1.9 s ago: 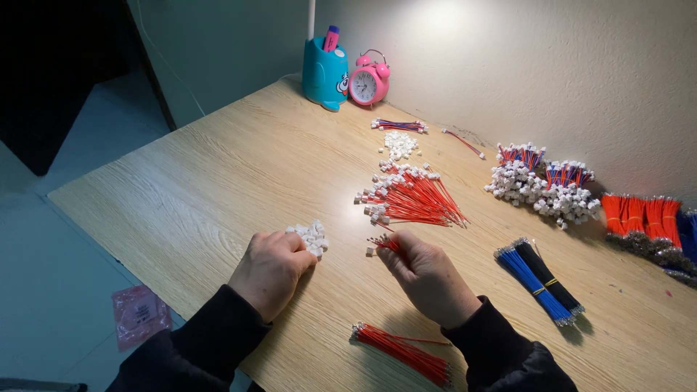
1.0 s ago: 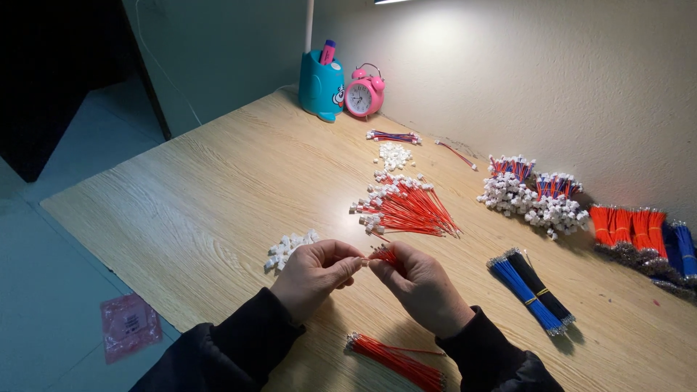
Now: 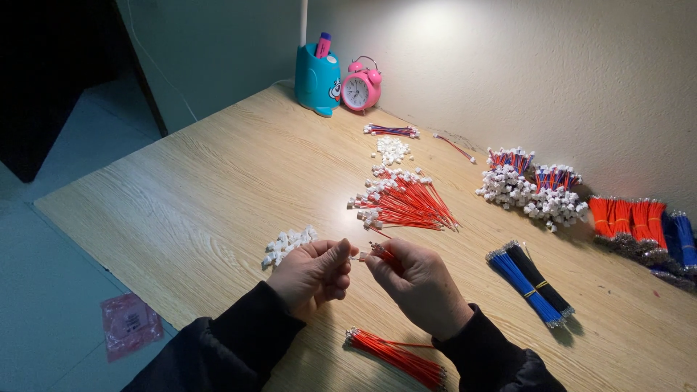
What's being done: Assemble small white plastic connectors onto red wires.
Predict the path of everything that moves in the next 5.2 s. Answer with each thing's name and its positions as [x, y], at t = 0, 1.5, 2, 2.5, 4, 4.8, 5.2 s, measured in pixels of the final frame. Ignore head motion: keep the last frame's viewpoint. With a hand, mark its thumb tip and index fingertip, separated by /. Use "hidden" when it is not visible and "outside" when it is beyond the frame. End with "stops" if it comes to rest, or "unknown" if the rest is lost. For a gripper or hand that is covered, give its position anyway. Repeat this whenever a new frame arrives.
small bunch of red wires with metal tips: [384, 254] [377, 256] [410, 232] [391, 245] [383, 254] stops
left hand: [347, 242]/[355, 254] [355, 245]/[354, 257] [320, 263]/[319, 240] [334, 250]/[332, 243] [344, 243]/[356, 248] [347, 245]/[350, 248] [349, 250]/[359, 246]
right hand: [368, 260]/[384, 275] [363, 258]/[372, 274] [401, 229]/[398, 238] [381, 250]/[384, 260] [367, 263]/[372, 272] [373, 260]/[381, 269] [373, 263]/[382, 273]

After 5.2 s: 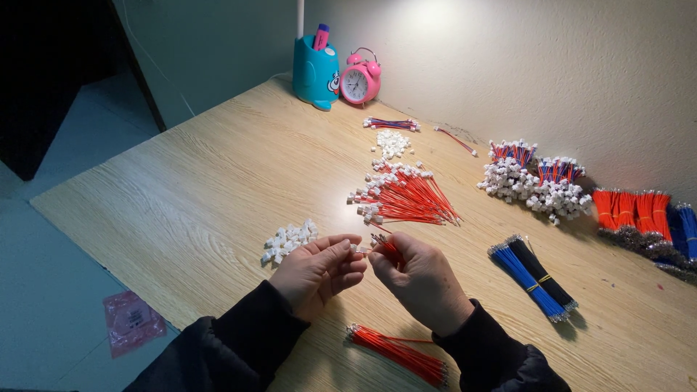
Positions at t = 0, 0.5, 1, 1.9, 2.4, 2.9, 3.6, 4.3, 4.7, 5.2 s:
small bunch of red wires with metal tips: [387, 248] [386, 250] [386, 250] [395, 233] [395, 233] [392, 232] [382, 246] stops
left hand: [349, 244]/[359, 240] [350, 247]/[358, 243] [350, 247]/[358, 244] [325, 220]/[327, 200] [317, 251]/[314, 241] [320, 239]/[323, 231] [354, 251]/[359, 253] [353, 246]/[355, 237] [347, 247]/[354, 237] [352, 253]/[350, 235]
right hand: [374, 257]/[382, 267] [374, 257]/[383, 268] [373, 256]/[387, 270] [389, 237]/[383, 245] [385, 236]/[382, 247] [386, 240]/[386, 239] [373, 254]/[376, 264] [372, 251]/[373, 257] [369, 252]/[375, 263] [370, 255]/[382, 267]

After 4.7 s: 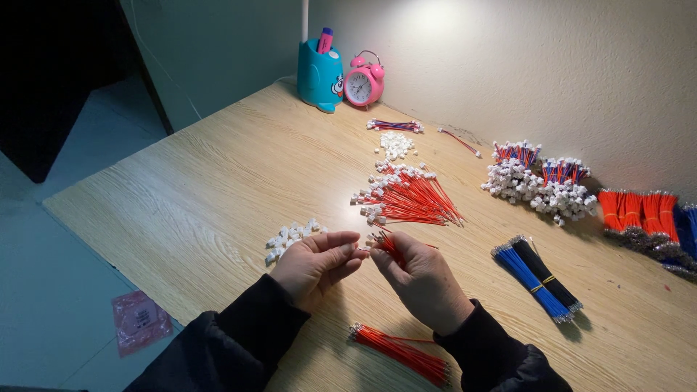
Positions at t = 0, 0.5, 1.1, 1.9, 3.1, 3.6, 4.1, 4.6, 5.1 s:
small bunch of red wires with metal tips: [388, 245] [387, 247] [382, 249] [398, 233] [393, 237] [389, 242] [389, 247] [386, 248] [379, 252]
left hand: [351, 247]/[357, 238] [356, 253]/[354, 235] [358, 255]/[354, 238] [316, 227]/[325, 214] [343, 230]/[338, 231] [356, 246]/[360, 240] [354, 251]/[354, 233] [356, 254]/[353, 236] [362, 258]/[355, 242]
right hand: [372, 252]/[379, 263] [374, 255]/[385, 267] [374, 256]/[380, 261] [395, 239]/[391, 241] [384, 247]/[380, 252] [378, 247]/[384, 261] [377, 255]/[389, 268] [377, 256]/[390, 266] [372, 259]/[379, 266]

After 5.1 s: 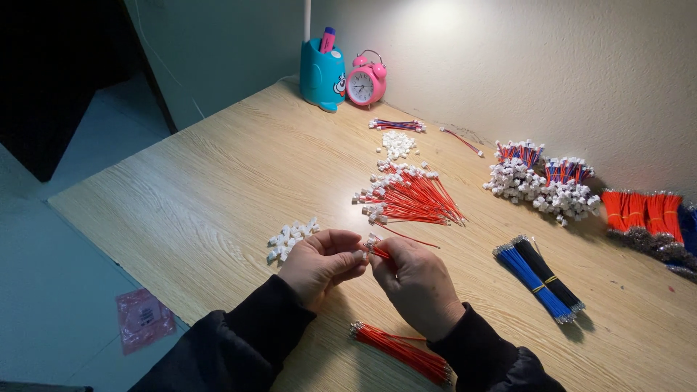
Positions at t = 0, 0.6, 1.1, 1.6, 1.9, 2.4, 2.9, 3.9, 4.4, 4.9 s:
small bunch of red wires with metal tips: [379, 250] [403, 230] [387, 239] [383, 245] [391, 243] [386, 247] [385, 247] [381, 248] [398, 231] [397, 230]
left hand: [362, 256]/[356, 241] [324, 234]/[326, 219] [346, 238]/[341, 237] [367, 252]/[370, 252] [354, 243]/[363, 238] [356, 242]/[361, 244] [355, 244]/[360, 241] [362, 247]/[366, 245] [324, 217]/[308, 219] [318, 224]/[317, 227]
right hand: [372, 257]/[379, 264] [396, 231]/[392, 229] [377, 248]/[378, 259] [372, 255]/[374, 260] [378, 250]/[381, 260] [369, 255]/[378, 265] [374, 256]/[384, 267] [372, 254]/[378, 262] [395, 235]/[392, 242] [391, 238]/[393, 235]

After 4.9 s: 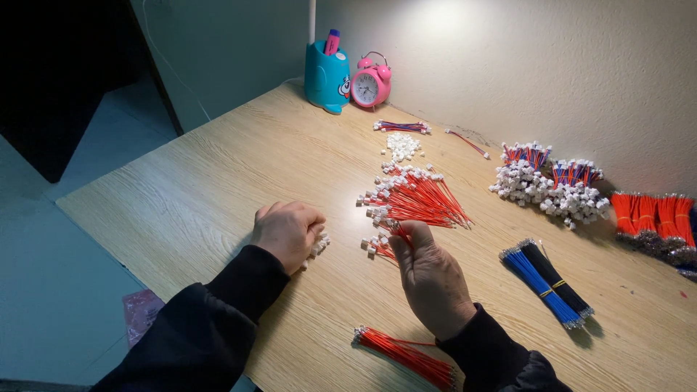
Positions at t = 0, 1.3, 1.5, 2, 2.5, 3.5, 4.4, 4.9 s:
small bunch of red wires with metal tips: [402, 232] [388, 243] [387, 245] [395, 245] [394, 248] [399, 237] [385, 242] [387, 241]
small white plastic connector: hidden hidden hidden hidden hidden [338, 241] [371, 249] [375, 250]
left hand: [322, 225]/[321, 228] [349, 251]/[352, 249] [369, 248]/[369, 242] [363, 248]/[368, 239] [360, 249]/[368, 240] [335, 221]/[337, 208] [370, 249]/[373, 245] [372, 246]/[375, 249]
right hand: [395, 240]/[398, 237] [380, 252]/[387, 258] [379, 254]/[389, 263] [377, 251]/[384, 260] [379, 255]/[385, 265] [393, 244]/[392, 245] [381, 252]/[381, 261] [381, 254]/[386, 266]

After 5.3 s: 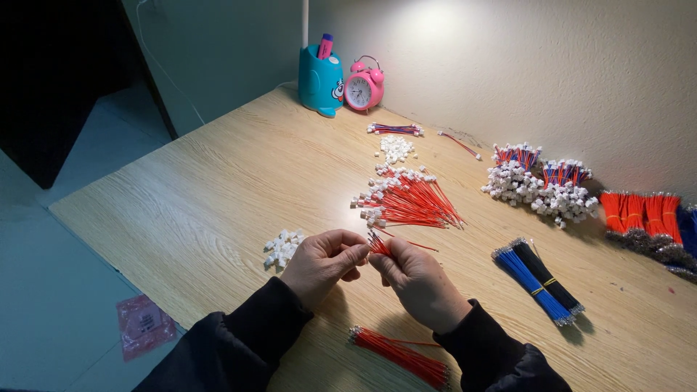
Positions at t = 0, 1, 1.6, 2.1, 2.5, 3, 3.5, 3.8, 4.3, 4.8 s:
small bunch of red wires with metal tips: [379, 246] [390, 244] [388, 244] [385, 246] [382, 248] [396, 237] [380, 254] [403, 222] [376, 235] [388, 230]
small bunch of red wires with white connectors: [376, 250] [376, 250] [376, 250] [376, 250] [376, 250] [376, 250] [372, 251] [389, 225] [379, 217] [379, 217]
left hand: [366, 248]/[367, 250] [361, 250]/[357, 237] [354, 244]/[361, 240] [356, 252]/[352, 240] [362, 256]/[356, 245] [330, 234]/[335, 213] [341, 276]/[337, 238] [342, 267]/[342, 235] [349, 251]/[341, 249] [366, 233]/[371, 233]
right hand: [371, 257]/[374, 265] [376, 251]/[379, 262] [376, 253]/[384, 266] [373, 254]/[386, 268] [376, 257]/[380, 263] [390, 241]/[384, 240] [377, 268]/[381, 273] [395, 227]/[395, 233] [370, 244]/[379, 252] [375, 240]/[378, 247]

